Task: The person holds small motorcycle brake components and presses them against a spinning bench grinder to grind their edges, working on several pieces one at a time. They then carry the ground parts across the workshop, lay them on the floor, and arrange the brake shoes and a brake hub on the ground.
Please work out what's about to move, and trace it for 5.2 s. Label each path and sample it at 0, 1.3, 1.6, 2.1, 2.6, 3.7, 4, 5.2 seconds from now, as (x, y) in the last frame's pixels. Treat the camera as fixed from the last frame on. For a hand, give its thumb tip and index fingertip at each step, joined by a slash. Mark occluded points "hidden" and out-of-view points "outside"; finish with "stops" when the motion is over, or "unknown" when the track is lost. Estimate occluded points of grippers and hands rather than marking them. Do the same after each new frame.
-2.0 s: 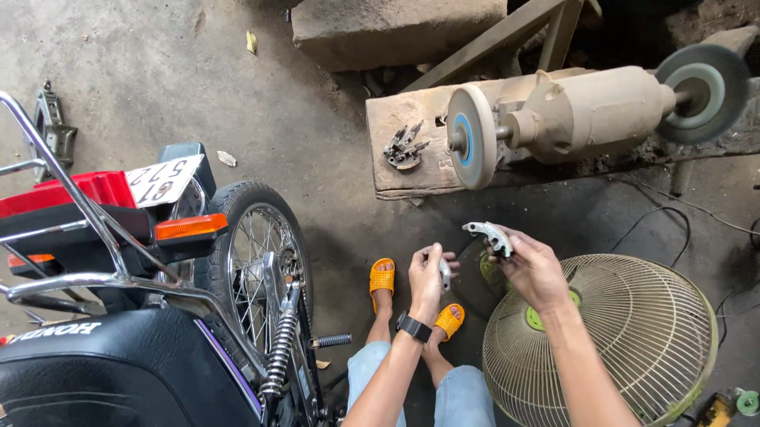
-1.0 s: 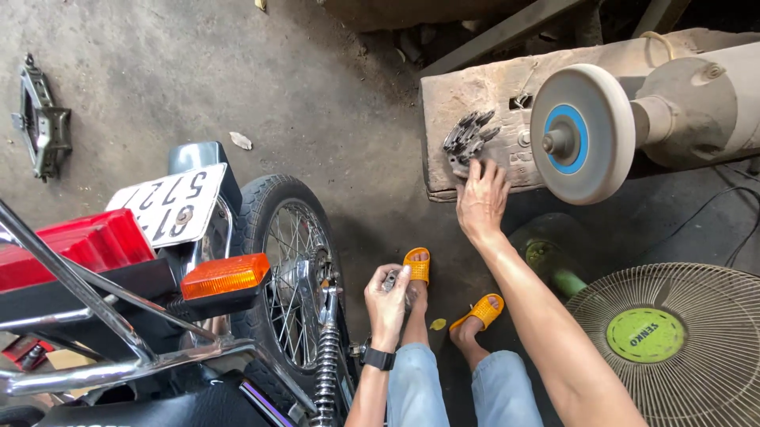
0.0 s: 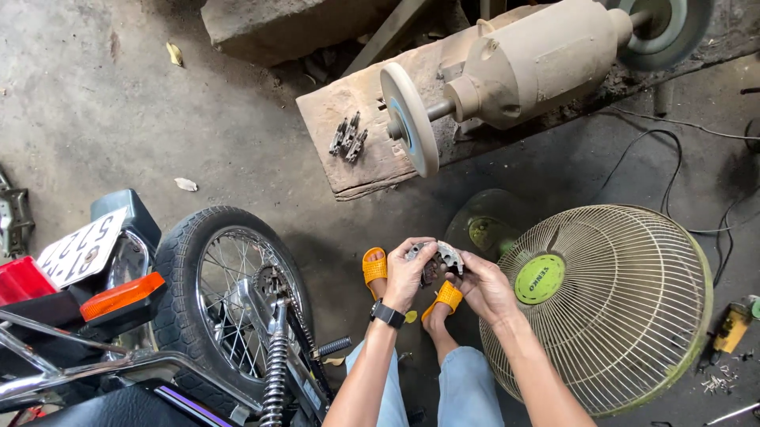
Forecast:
bunch of curved metal brake shoes: (429, 273) (430, 211) (437, 211) (434, 213) (438, 217) (410, 242) (401, 249) (416, 245)
curved metal brake shoe: (444, 253) (429, 185) (435, 183) (430, 186) (432, 186) (423, 190) (434, 236) (462, 169)
left hand: (432, 245)/(435, 241) (425, 185)/(427, 188) (430, 183)/(432, 186) (426, 190)/(427, 193) (434, 190)/(432, 194) (424, 202)/(421, 204) (417, 248)/(419, 236) (429, 238)/(428, 234)
right hand: (467, 253)/(450, 249) (448, 182)/(446, 179) (453, 180)/(452, 176) (451, 179)/(450, 178) (454, 177)/(451, 172) (443, 185)/(438, 183) (465, 227)/(449, 233) (462, 158)/(460, 163)

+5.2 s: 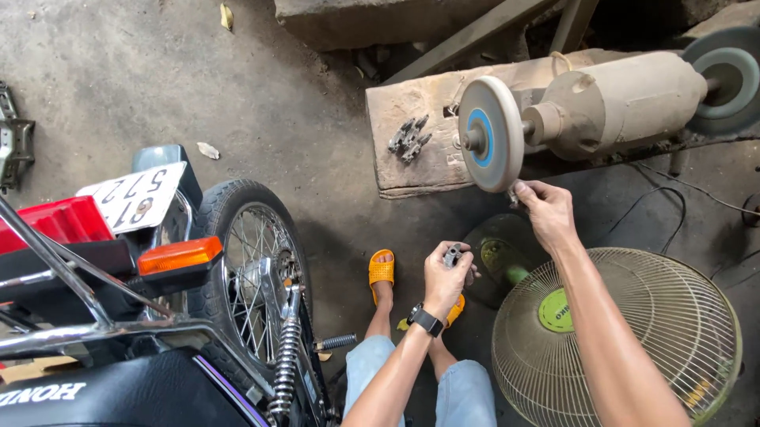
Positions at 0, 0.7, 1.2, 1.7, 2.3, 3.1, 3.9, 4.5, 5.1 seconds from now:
bunch of curved metal brake shoes: (455, 257) (481, 282) (476, 276) (437, 237) (467, 242) (486, 227) (493, 227) (483, 223) (489, 227)
curved metal brake shoe: (515, 193) (495, 256) (484, 244) (486, 233) (482, 226) (484, 199) (497, 200) (477, 196) (481, 198)
left hand: (470, 254)/(469, 249) (491, 257)/(490, 253) (480, 246)/(477, 234) (440, 223)/(431, 214) (481, 230)/(478, 228) (483, 200)/(486, 199) (496, 200)/(500, 199) (479, 201)/(477, 193) (486, 201)/(488, 197)
right hand: (518, 183)/(512, 187) (533, 255)/(521, 253) (500, 256)/(497, 244) (498, 237)/(496, 234) (497, 232)/(491, 228) (505, 201)/(506, 196) (519, 203)/(521, 197) (505, 200)/(506, 196) (510, 200)/(513, 198)

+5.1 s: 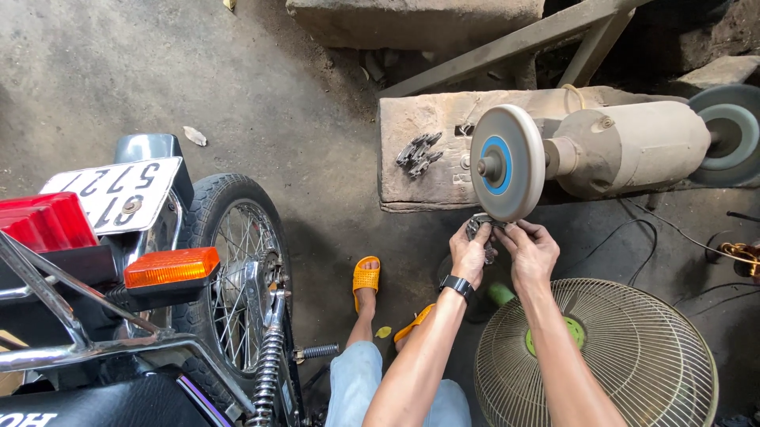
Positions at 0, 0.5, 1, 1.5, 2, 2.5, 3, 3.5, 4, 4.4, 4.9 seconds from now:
bunch of curved metal brake shoes: (488, 249) (486, 248) (483, 247) (494, 252) (451, 289) (462, 284) (443, 285) (436, 282) (441, 288) (383, 267) (354, 279)
curved metal brake shoe: (483, 219) (480, 218) (476, 218) (483, 220) (465, 269) (523, 237) (521, 221) (516, 224) (492, 270) (379, 255) hidden
curved metal brake shoe: hidden hidden hidden hidden hidden hidden hidden hidden (425, 163) (425, 163) (412, 192)
left hand: (488, 223)/(490, 219) (484, 224)/(481, 216) (479, 224)/(475, 216) (489, 225)/(487, 219) (458, 269)/(460, 255) (466, 261)/(472, 256) (449, 268)/(450, 258) (444, 266)/(448, 262) (447, 276)/(455, 265) (385, 256)/(389, 245) (361, 272)/(366, 258)
right hand: (512, 225)/(515, 223) (507, 224)/(510, 220) (503, 222)/(504, 218) (513, 221)/(516, 219) (488, 282)/(480, 270) (532, 237)/(530, 228) (525, 206)/(519, 203) (524, 218)/(518, 210) (513, 268)/(493, 254) (431, 226)/(429, 219) (418, 201)/(416, 209)

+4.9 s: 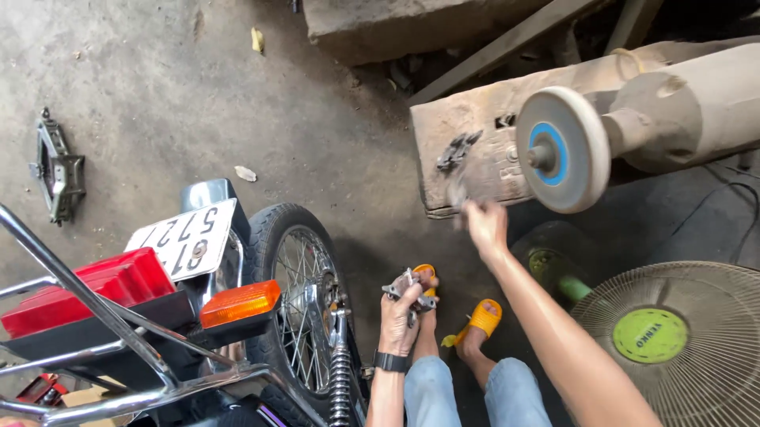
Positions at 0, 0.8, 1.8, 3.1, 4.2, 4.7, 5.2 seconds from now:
bunch of curved metal brake shoes: (411, 294) (526, 310) (498, 286) (506, 293) (526, 290) (516, 292) (496, 278)
curved metal brake shoe: (458, 196) (572, 304) (593, 198) (595, 209) (582, 308) (586, 295) (588, 212)
left hand: (417, 286)/(421, 271) (549, 315)/(535, 301) (519, 285)/(512, 277) (529, 294)/(519, 273) (556, 294)/(542, 283) (536, 288)/(528, 281) (515, 275)/(508, 271)
right hand: (466, 204)/(465, 213) (567, 323)/(570, 303) (578, 181)/(571, 182) (594, 189)/(586, 186) (586, 298)/(570, 300) (597, 290)/(571, 278) (582, 191)/(574, 188)

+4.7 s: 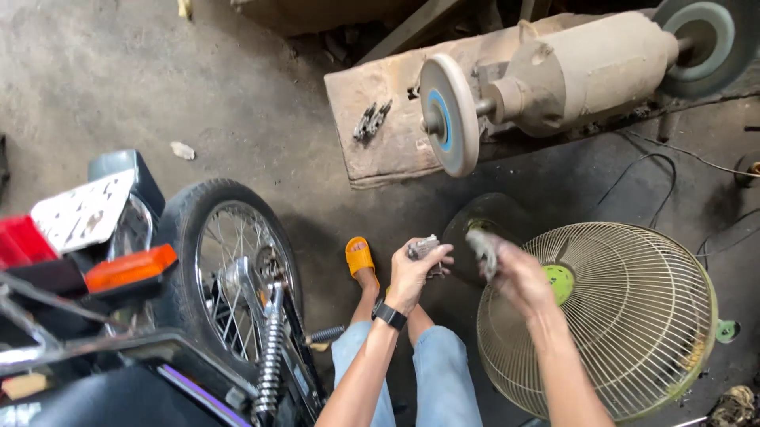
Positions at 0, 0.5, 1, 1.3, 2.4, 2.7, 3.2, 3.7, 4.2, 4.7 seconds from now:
bunch of curved metal brake shoes: (426, 253) (405, 240) (412, 243) (410, 245) (313, 263) (349, 261) (425, 271) (406, 269) (397, 263) (398, 261)
curved metal brake shoe: (483, 251) (492, 176) (496, 175) (496, 215) hidden hidden hidden hidden hidden hidden
curved metal brake shoe: (379, 120) (379, 120) (379, 120) (379, 120) (373, 143) (371, 233) (466, 243) (480, 166) (485, 177) (487, 176)
left hand: (442, 248)/(438, 242) (420, 236)/(417, 233) (426, 239)/(424, 235) (422, 240)/(422, 235) (306, 254)/(321, 232) (345, 253)/(356, 232) (429, 263)/(441, 242) (408, 262)/(420, 240) (397, 255)/(411, 232) (397, 253)/(410, 230)
right hand: (497, 247)/(479, 238) (487, 157)/(482, 155) (498, 162)/(493, 152) (511, 207)/(494, 197) (384, 151)/(381, 154) (394, 245)/(389, 233) (474, 253)/(472, 239) (480, 156)/(479, 150) (485, 163)/(480, 158) (489, 163)/(484, 157)

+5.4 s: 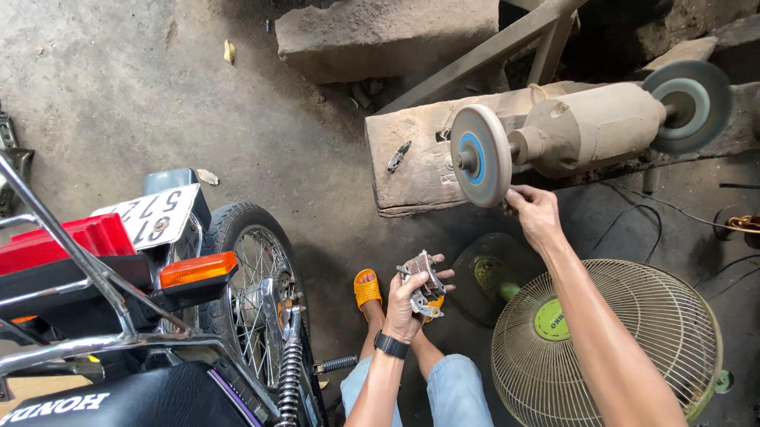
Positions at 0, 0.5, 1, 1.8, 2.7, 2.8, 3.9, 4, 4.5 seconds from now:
bunch of curved metal brake shoes: (423, 283) (430, 283) (431, 283) (430, 279) (458, 295) (464, 298) (461, 297) (457, 295) (443, 288)
curved metal brake shoe: (508, 205) (506, 203) (512, 207) (511, 204) (495, 270) (499, 277) (497, 274) (502, 272) (508, 219)
left hand: (422, 273)/(430, 253) (432, 272)/(440, 256) (433, 272)/(439, 257) (431, 271)/(437, 255) (465, 287)/(468, 270) (472, 291)/(475, 271) (468, 288)/(475, 268) (464, 284)/(471, 264) (449, 280)/(456, 260)
right hand: (508, 191)/(502, 187) (506, 190)/(499, 186) (514, 198)/(508, 190) (510, 190)/(506, 188) (516, 276)/(499, 259) (508, 288)/(497, 262) (508, 281)/(500, 266) (518, 276)/(501, 263) (520, 216)/(511, 204)

